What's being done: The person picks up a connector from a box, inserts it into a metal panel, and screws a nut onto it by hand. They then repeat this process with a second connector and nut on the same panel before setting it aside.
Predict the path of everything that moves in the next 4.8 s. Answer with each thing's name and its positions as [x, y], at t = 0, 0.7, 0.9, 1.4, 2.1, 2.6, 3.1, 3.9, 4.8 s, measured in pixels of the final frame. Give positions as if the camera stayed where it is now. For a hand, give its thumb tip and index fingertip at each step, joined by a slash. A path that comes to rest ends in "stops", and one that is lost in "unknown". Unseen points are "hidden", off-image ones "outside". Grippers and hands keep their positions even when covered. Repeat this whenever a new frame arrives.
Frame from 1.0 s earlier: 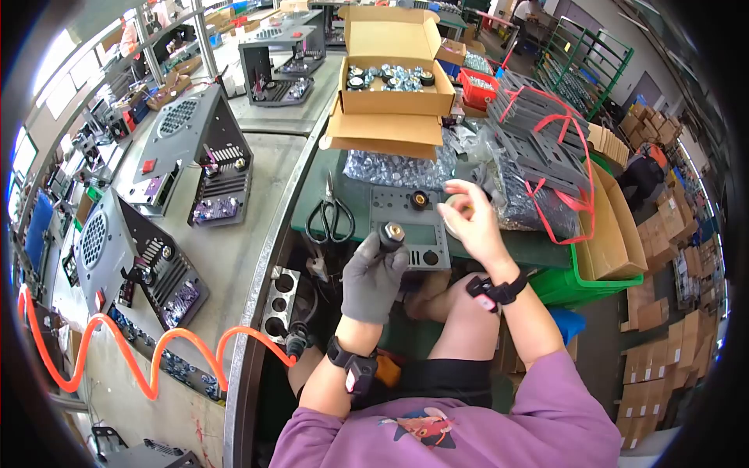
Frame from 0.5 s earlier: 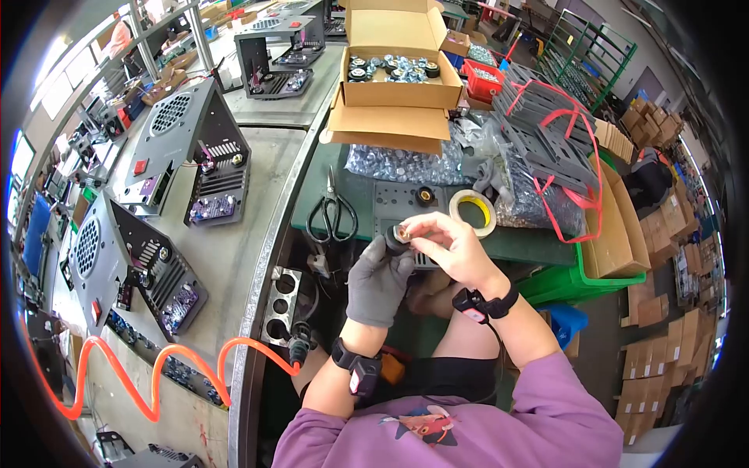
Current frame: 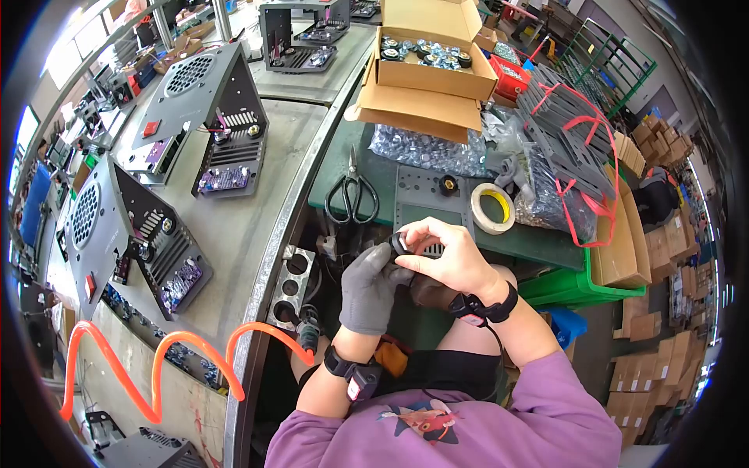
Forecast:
black round connector with brass core: [400, 245] [394, 252] [367, 249] [422, 244] [424, 251] [428, 251] [417, 243] hidden hidden
black round connector with brass core: [448, 185] [448, 185] [448, 185] [448, 185] [448, 185] [448, 185] [448, 185] [455, 237] [432, 217]
silver hex nut: [406, 242] [398, 250] [422, 221] [430, 235] [424, 247] [431, 249] [418, 241] hidden hidden
left hand: [379, 248]/[395, 242] [373, 256]/[389, 250] [359, 255]/[369, 248] [401, 249]/[419, 240] [406, 254]/[422, 249] [412, 257]/[425, 251] [395, 245]/[413, 239] [449, 257]/[452, 236] [411, 217]/[431, 211]
right hand: [402, 264]/[410, 243] [398, 265]/[402, 247] [416, 241]/[421, 228] [428, 245]/[432, 239] [428, 256]/[425, 242] [437, 242]/[446, 239] [456, 233]/[449, 231] [468, 248]/[455, 208] [483, 211]/[498, 175]

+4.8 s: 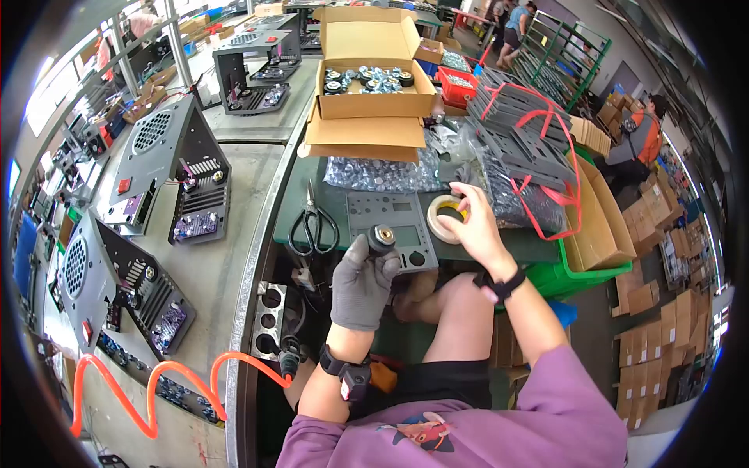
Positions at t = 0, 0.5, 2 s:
grey metal panel: [391, 232] [391, 232] [382, 245]
black round connector with brass core: [382, 239] [396, 242] [420, 266]
silver hex nut: [385, 234] [401, 236] [421, 264]
left hand: [360, 242]/[379, 233] [376, 244]/[395, 238] [409, 280]/[428, 275]
right hand: [437, 224]/[447, 186] [403, 255]/[407, 234] [428, 274]/[429, 264]

